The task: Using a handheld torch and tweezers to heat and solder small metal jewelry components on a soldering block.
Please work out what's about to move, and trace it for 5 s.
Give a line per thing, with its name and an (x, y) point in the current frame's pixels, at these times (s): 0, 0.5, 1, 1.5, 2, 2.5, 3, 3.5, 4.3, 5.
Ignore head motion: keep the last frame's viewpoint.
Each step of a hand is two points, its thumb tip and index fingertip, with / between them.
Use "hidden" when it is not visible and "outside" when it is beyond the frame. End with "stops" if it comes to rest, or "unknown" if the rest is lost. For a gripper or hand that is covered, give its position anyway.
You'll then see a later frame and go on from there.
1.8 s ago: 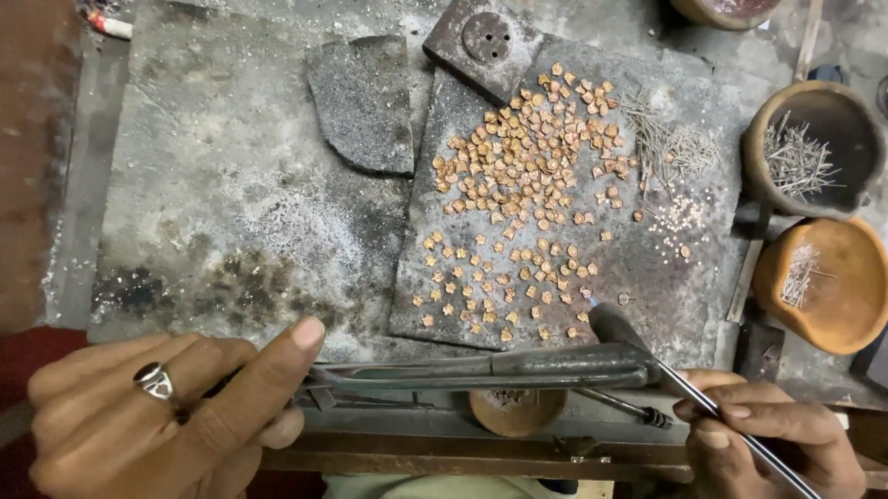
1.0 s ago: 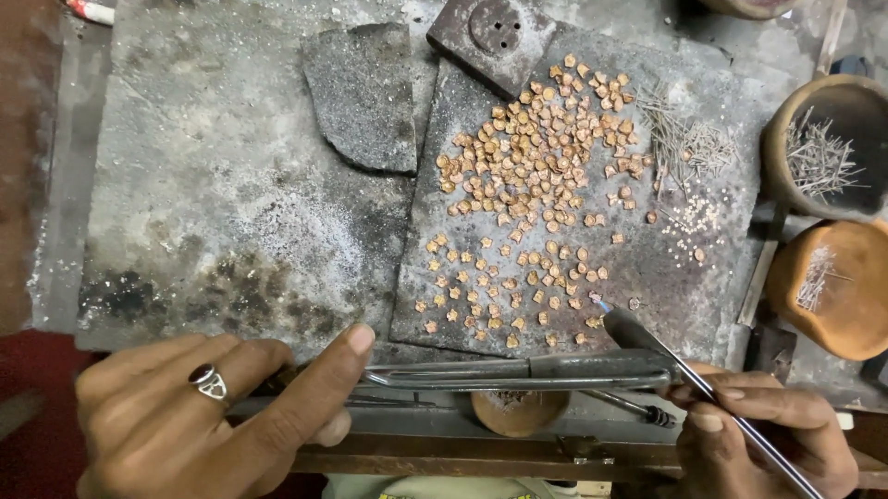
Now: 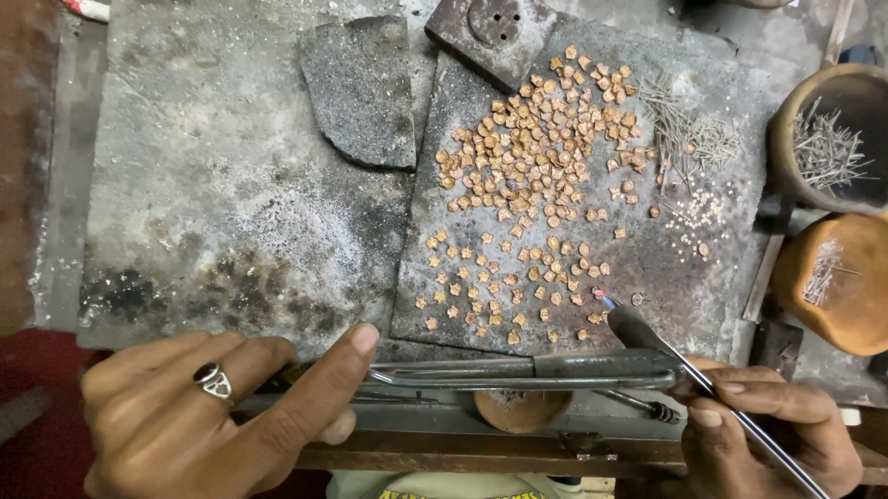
metal gas torch: (488, 371) (486, 374) (427, 330) (390, 332) (306, 334) (410, 344) (439, 343) (436, 338) (437, 333) (454, 336)
long steel tweezers: (730, 408) (733, 409) (735, 409) (771, 434) (805, 430) (839, 427) (884, 306) outside outside (858, 367)
left hand: (363, 373)/(366, 342) (360, 369)/(361, 341) (222, 304)/(137, 337) (209, 326)/(138, 338) (147, 298)/(168, 409) (249, 374)/(257, 296) (284, 368)/(281, 291) (299, 379)/(288, 293) (296, 365)/(295, 290) (305, 353)/(302, 295)
right hand: (703, 401)/(728, 404) (701, 397)/(724, 399) (706, 393)/(727, 397) (736, 428)/(741, 413) outside (782, 427)/(815, 398) (806, 260)/(834, 256) (857, 218)/(878, 206) (834, 241)/(868, 231) (783, 317)/(814, 303)

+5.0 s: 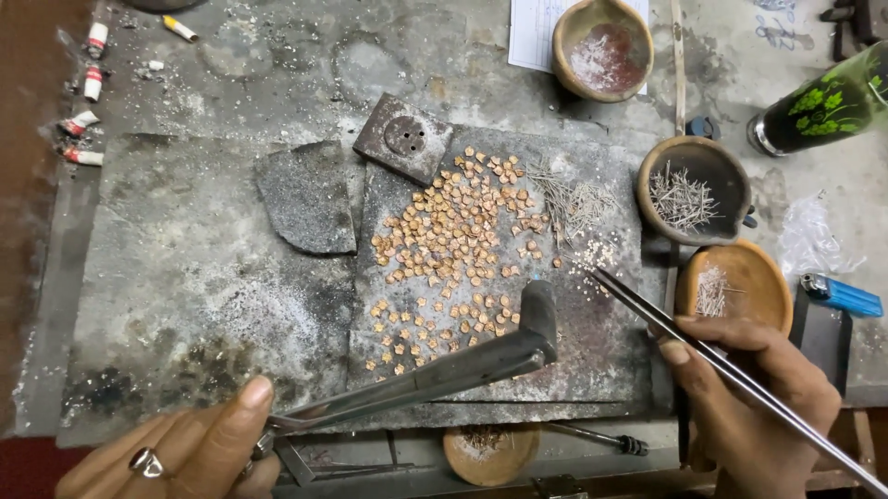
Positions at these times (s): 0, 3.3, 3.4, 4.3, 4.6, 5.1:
long steel tweezers: (731, 373) (707, 388) (703, 387) (703, 386) (697, 392) (697, 395)
right hand: (671, 339)/(691, 324) (644, 357)/(661, 342) (648, 367)/(666, 352) (645, 361)/(661, 349) (641, 370)/(657, 355) (649, 379)/(669, 367)

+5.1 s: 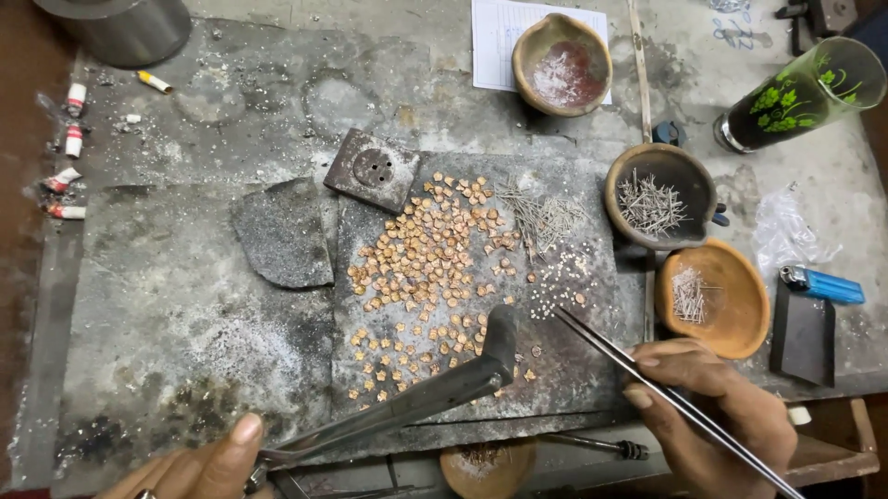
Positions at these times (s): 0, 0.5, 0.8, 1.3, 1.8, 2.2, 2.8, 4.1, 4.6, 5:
metal gas torch: (379, 427) (381, 429) (383, 425) (390, 422) (403, 424) (409, 421) (424, 418) (423, 428) (430, 429) (438, 437)
long steel tweezers: (676, 401) (689, 409) (717, 393) (734, 336) (743, 319) (744, 321) (712, 406) (723, 410) (706, 422) (708, 426)
right hand: (629, 387)/(648, 375) (648, 401)/(660, 389) (669, 377)/(686, 362) (671, 317)/(689, 299) (687, 309)/(702, 289) (690, 312)/(697, 298) (668, 388)/(688, 371) (675, 384)/(682, 382) (670, 424)/(682, 402) (663, 424)/(665, 401)

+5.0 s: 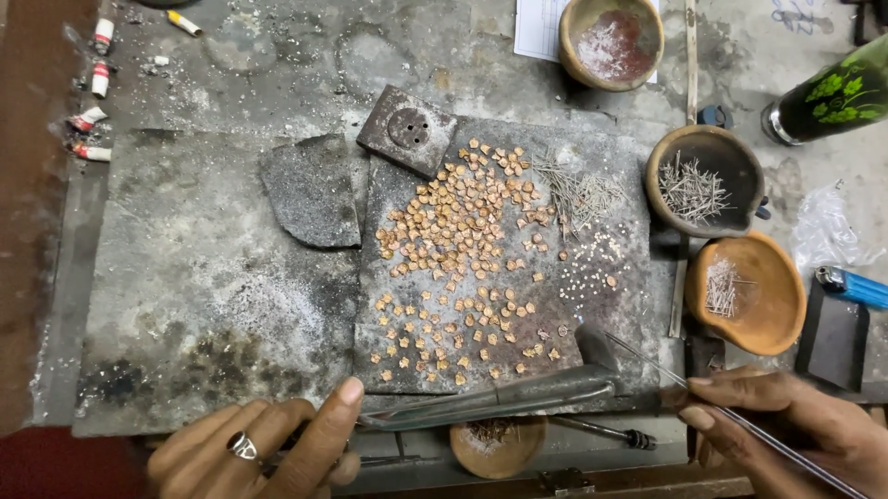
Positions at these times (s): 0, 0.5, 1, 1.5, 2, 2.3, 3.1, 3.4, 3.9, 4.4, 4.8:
metal gas torch: (461, 406) (477, 400) (478, 390) (479, 388) (482, 390) (480, 391) (378, 398) (388, 412) (401, 416) (400, 410) (399, 409)
long steel tweezers: (735, 417) (706, 404) (698, 407) (695, 401) (698, 404) (696, 403) (633, 424) (627, 420) stops
left hand: (340, 424)/(351, 386) (369, 435)/(370, 385) (382, 425)/(381, 373) (387, 420)/(386, 371) (391, 426)/(386, 373) (387, 425)/(384, 373) (254, 410)/(253, 387) (266, 443)/(273, 398) (285, 444)/(286, 405) (289, 440)/(289, 400) (290, 437)/(290, 397)
right hand: (687, 412)/(691, 389) (672, 394)/(692, 386) (664, 389)/(675, 385) (662, 387)/(675, 387) (665, 389)/(677, 385) (665, 388)/(676, 385) (616, 429)/(624, 412) (610, 423)/(619, 410) (604, 420)/(613, 411) stops

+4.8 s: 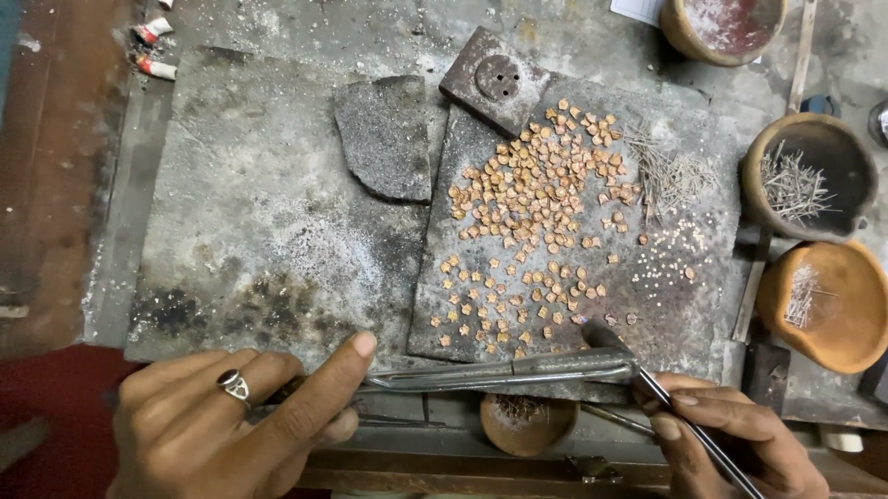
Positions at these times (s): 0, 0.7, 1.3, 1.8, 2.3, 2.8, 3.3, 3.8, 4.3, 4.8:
metal gas torch: (472, 376) (475, 378) (459, 369) (466, 370) (484, 373) (489, 376) (489, 369) (509, 369) (579, 367) (592, 360)
long steel tweezers: (688, 423) (688, 422) (689, 420) (702, 420) (706, 421) (703, 421) (722, 419) (764, 415) stops
left hand: (354, 389)/(361, 348) (359, 395)/(363, 353) (325, 370)/(334, 344) (323, 371)/(340, 341) (372, 384)/(379, 344) (377, 389)/(383, 348) (359, 391)/(366, 342) (388, 393)/(392, 340) (478, 375)/(478, 339) (491, 379)/(494, 335)
right hand: (660, 413)/(673, 406) (661, 412)/(675, 407) (661, 412)/(675, 405) (672, 412)/(689, 403) (669, 414)/(688, 402) (669, 413)/(689, 402) (699, 417)/(713, 408) (748, 408)/(761, 404) (734, 391)/(749, 397) (733, 391)/(746, 394)

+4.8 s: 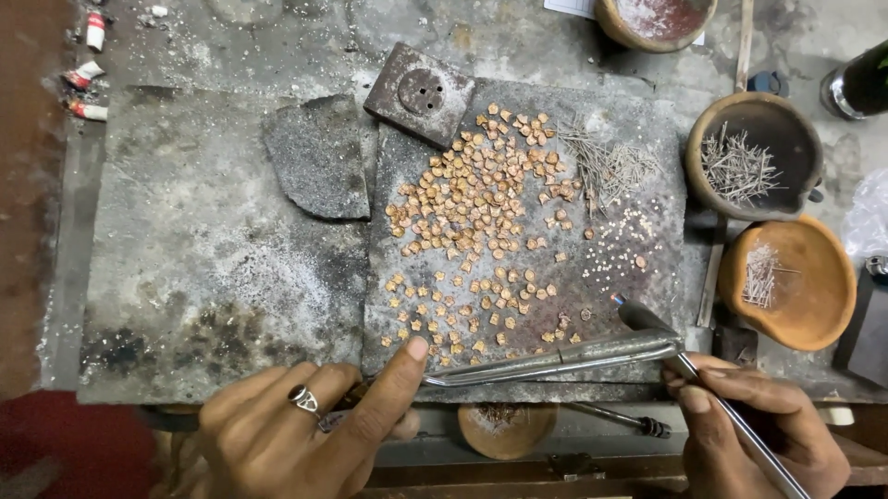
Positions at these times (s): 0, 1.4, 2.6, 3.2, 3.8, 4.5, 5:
metal gas torch: (522, 367) (353, 384) (368, 399) (376, 398) (380, 394) (344, 369) (323, 376)
long steel tweezers: (728, 406) (620, 405) (617, 399) (625, 410) (625, 410) (621, 405) (707, 413)
left hand: (425, 394)/(422, 350) (223, 386)/(234, 368) (239, 423)/(251, 385) (257, 421)/(261, 384) (265, 412)/(266, 378) (203, 400)/(189, 363) (198, 447)/(164, 352)
right hand: (691, 382)/(704, 384) (609, 408)/(620, 403) (608, 402)/(620, 401) (602, 403)/(614, 397) (600, 404)/(611, 397) (599, 401)/(611, 400) (682, 422)/(702, 403)

